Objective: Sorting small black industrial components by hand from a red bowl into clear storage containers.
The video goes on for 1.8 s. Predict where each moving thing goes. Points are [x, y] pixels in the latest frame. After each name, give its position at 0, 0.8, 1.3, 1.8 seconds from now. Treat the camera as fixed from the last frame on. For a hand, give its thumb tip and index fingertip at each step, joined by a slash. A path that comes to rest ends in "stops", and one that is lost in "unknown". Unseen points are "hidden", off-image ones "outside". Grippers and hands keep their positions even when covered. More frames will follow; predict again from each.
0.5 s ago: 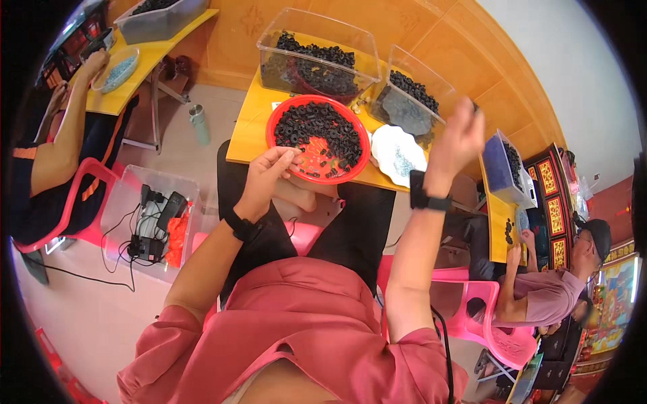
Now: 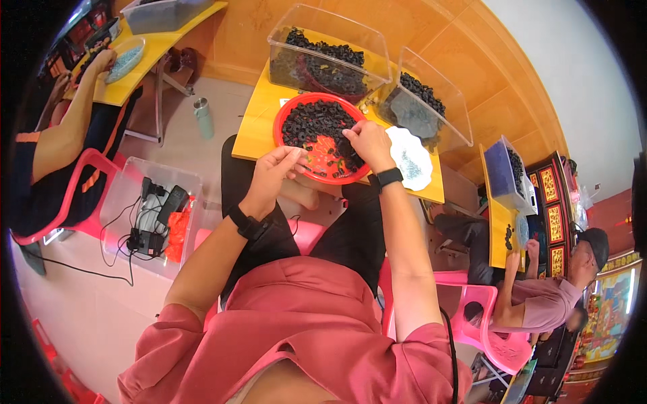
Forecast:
small black plastic component: [344, 132] [309, 157] stops
right hand: [346, 133]/[353, 136] [314, 163]/[313, 158] [352, 172]/[356, 173] [348, 170]/[350, 167]

